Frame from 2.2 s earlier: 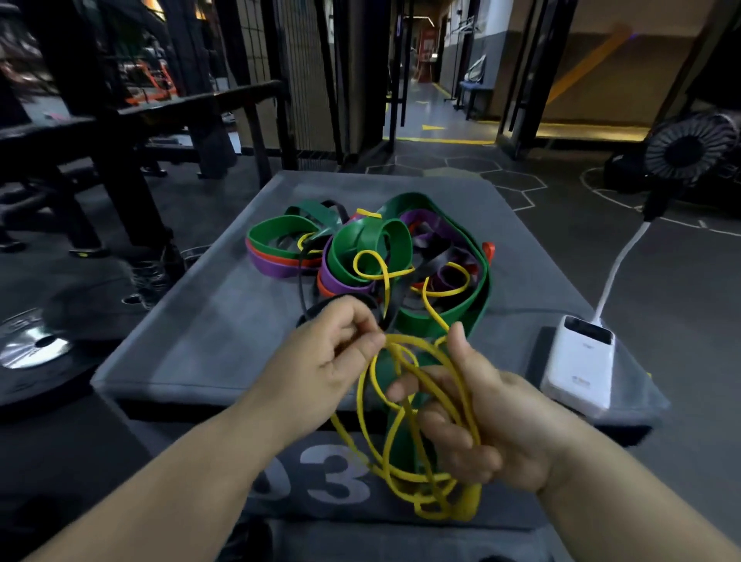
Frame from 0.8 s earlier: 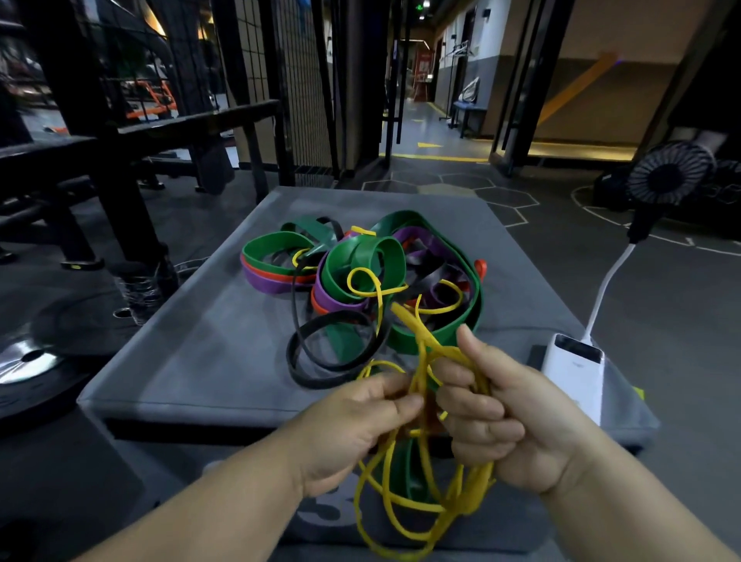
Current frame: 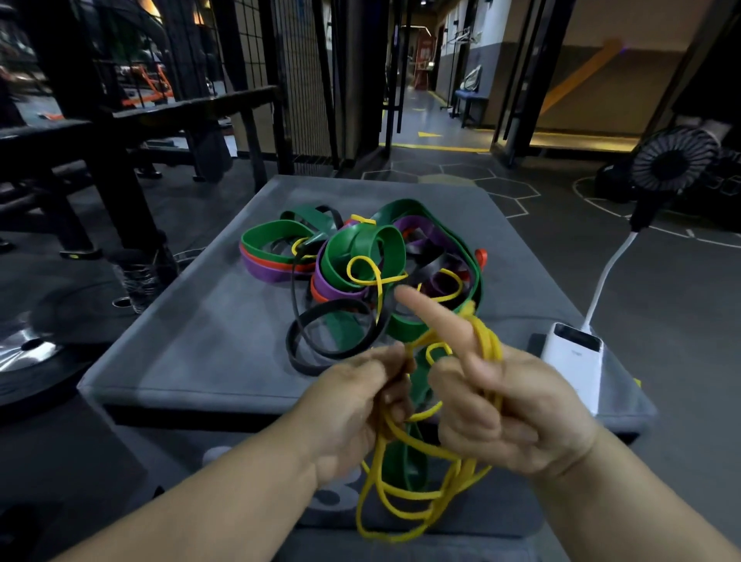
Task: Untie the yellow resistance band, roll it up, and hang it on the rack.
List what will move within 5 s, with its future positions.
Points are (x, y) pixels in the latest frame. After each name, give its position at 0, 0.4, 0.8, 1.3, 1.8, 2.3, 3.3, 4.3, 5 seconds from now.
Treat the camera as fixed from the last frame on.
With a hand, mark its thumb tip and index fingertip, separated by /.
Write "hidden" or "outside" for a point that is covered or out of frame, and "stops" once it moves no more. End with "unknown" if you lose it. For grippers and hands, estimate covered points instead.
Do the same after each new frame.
yellow resistance band: (434, 440) (483, 447) (455, 458) (420, 466) (427, 465) (427, 445) (457, 409) (516, 389) (406, 443)
left hand: (402, 349)/(414, 370) (432, 475)/(428, 486) (451, 393)/(441, 385) (446, 407)/(445, 375) (430, 357)/(409, 399) (453, 395)/(428, 393) (454, 399)/(439, 398) (455, 421)/(446, 448) (404, 393)/(396, 372)
right hand: (449, 351)/(397, 293) (579, 251)/(570, 236) (430, 344)/(419, 406) (419, 395)/(441, 441) (445, 399)/(469, 434) (449, 372)/(445, 404) (525, 277)/(496, 251) (640, 230)/(629, 196) (443, 344)/(450, 365)

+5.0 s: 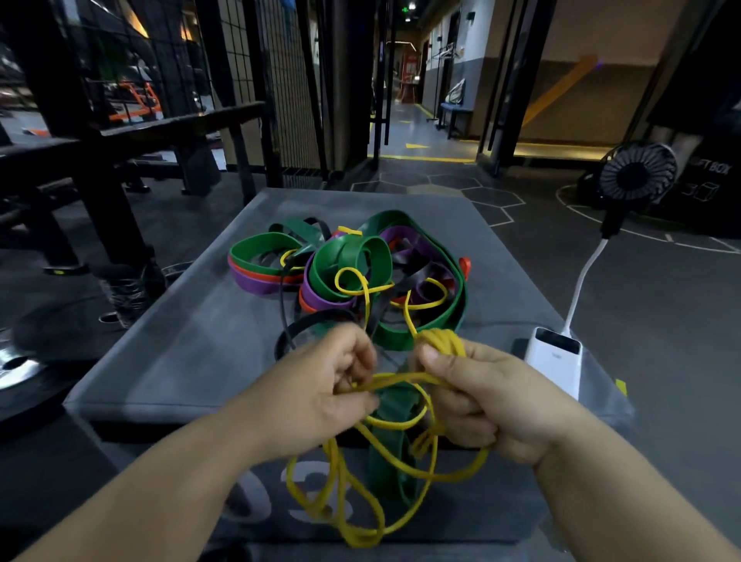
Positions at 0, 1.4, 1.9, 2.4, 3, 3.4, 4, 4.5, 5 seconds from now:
yellow resistance band: (388, 446) (443, 414) (495, 399) (421, 414) (440, 440) (441, 421) (438, 423) (431, 427) (410, 418)
left hand: (386, 398)/(378, 378) (413, 428)/(404, 430) (431, 464)/(413, 476) (421, 408)/(416, 417) (394, 453)/(405, 441) (410, 480)/(418, 463) (363, 342)/(375, 355) (422, 389)/(437, 382) (406, 391)/(396, 365)
right hand: (421, 349)/(429, 369) (489, 296)/(482, 302) (610, 256)/(610, 255) (413, 360)/(418, 415) (455, 360)/(479, 403) (466, 323)/(482, 370) (442, 395)/(437, 436) (437, 387)/(445, 405) (433, 393)/(475, 418)

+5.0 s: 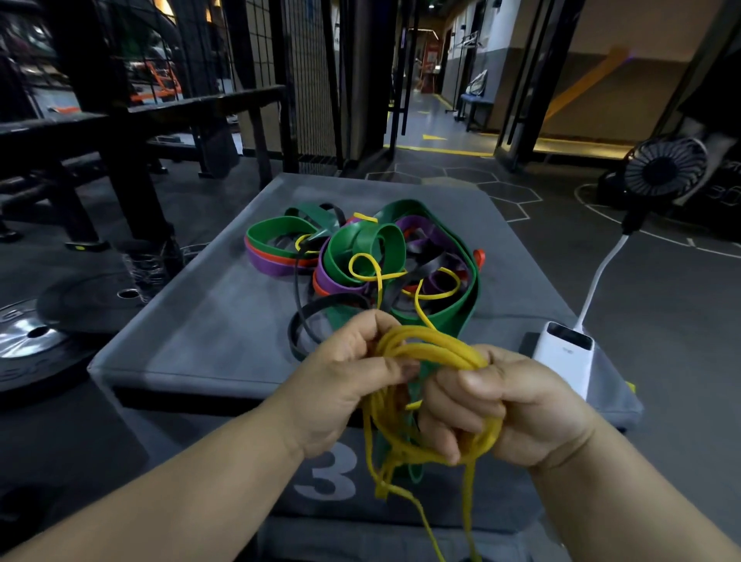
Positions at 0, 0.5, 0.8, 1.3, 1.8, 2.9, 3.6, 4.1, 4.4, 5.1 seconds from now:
yellow resistance band: (423, 394) (502, 360) (542, 329) (521, 357) (431, 427) (429, 425) (541, 348) (435, 436) (434, 420) (559, 336)
left hand: (419, 369)/(410, 345) (447, 439)/(432, 453) (432, 450)/(426, 458) (481, 458)/(481, 429) (419, 370)/(404, 341) (423, 344)/(423, 364) (436, 470)/(436, 472) (426, 385)/(406, 346) (402, 350)/(398, 376) (420, 445)/(424, 442)
right hand: (448, 370)/(487, 397) (569, 239)/(558, 257) (637, 228)/(637, 211) (477, 289)/(477, 310) (414, 346)/(404, 412) (450, 330)/(465, 358) (598, 234)/(586, 280) (422, 385)/(418, 433) (438, 344)/(465, 379) (698, 256)/(669, 288)

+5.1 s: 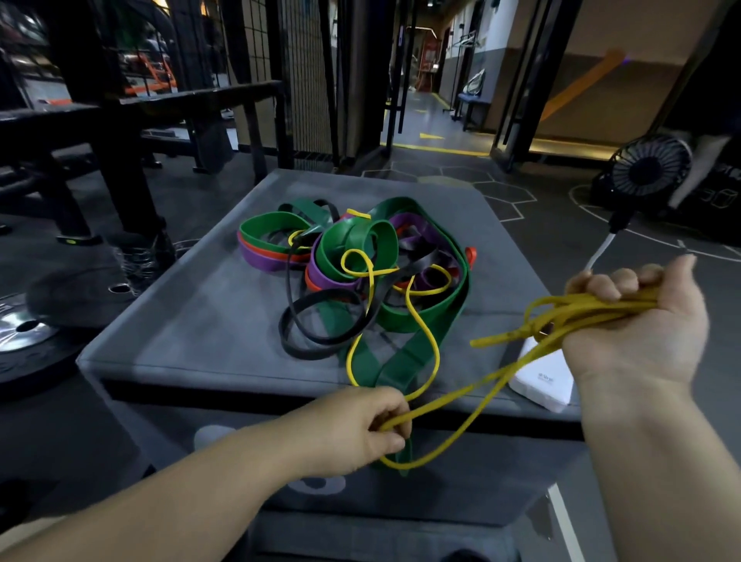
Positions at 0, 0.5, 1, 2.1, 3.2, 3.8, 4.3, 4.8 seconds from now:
yellow resistance band: (544, 330) (439, 411) (425, 387) (430, 383) (411, 393) (399, 365) (407, 367) (329, 361)
left hand: (407, 437)/(411, 434) (414, 371)/(421, 340) (395, 352)/(382, 328) (380, 319)/(387, 339) (403, 367)/(407, 357) (388, 339)/(380, 326) (391, 355)/(368, 285) (318, 301)/(317, 312)
right hand: (679, 253)/(650, 284) (406, 329)/(393, 382) (387, 348)/(403, 368) (435, 323)/(441, 345) (414, 416)/(421, 401) (417, 336)/(421, 345) (412, 325)/(422, 329) (334, 388)/(318, 332)

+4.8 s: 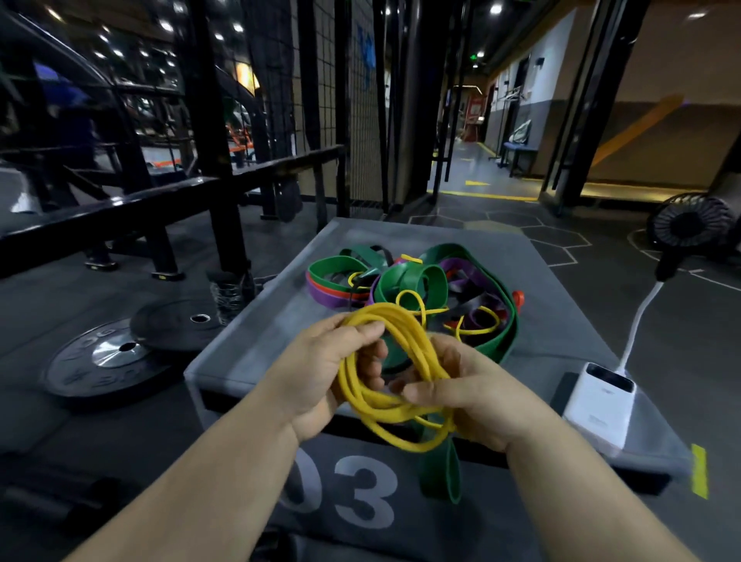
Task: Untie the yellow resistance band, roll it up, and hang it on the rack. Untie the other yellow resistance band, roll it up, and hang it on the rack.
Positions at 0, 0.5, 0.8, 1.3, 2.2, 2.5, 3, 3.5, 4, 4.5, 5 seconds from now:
yellow resistance band: (396, 377) (355, 365) (126, 364) hidden hidden hidden hidden hidden hidden hidden hidden
left hand: (389, 328)/(388, 337) (330, 326)/(352, 335) (134, 357)/(156, 322) unknown
right hand: (400, 398)/(385, 355) (377, 310)/(382, 316) (144, 273)/(136, 269) unknown

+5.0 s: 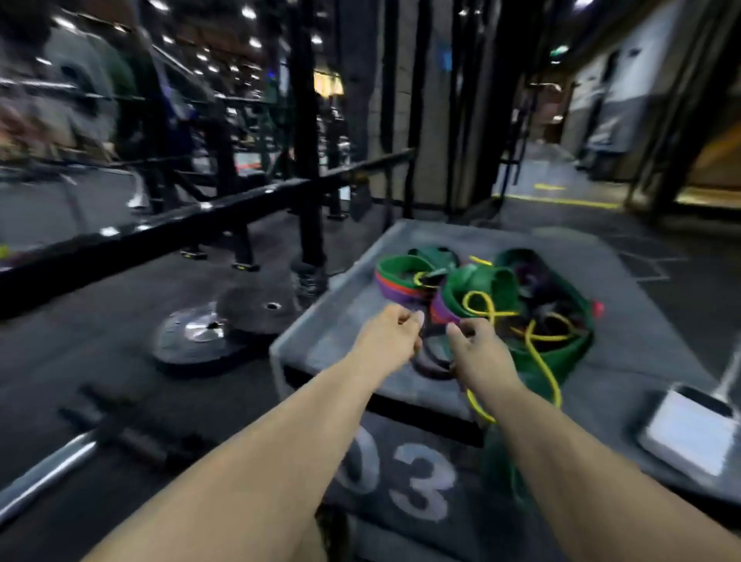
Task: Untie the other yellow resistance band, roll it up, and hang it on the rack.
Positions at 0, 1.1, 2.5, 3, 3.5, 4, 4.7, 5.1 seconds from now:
yellow resistance band: (515, 336) (522, 343) (530, 348) (543, 366) (529, 367) (512, 367) (501, 319) (518, 339)
left hand: (417, 311)/(414, 329) (512, 325)/(504, 329) (521, 315)/(532, 337) (539, 391)/(561, 389) (516, 354)/(520, 364) (500, 335)/(500, 338) (499, 288)/(513, 304) (527, 316)/(531, 327)
right hand: (449, 326)/(457, 328) (551, 347)/(544, 349) (517, 359)/(527, 366) (538, 320)/(549, 336) (509, 326)/(543, 327) (543, 335)/(551, 327) (508, 323)/(509, 335) (540, 279)/(503, 315)

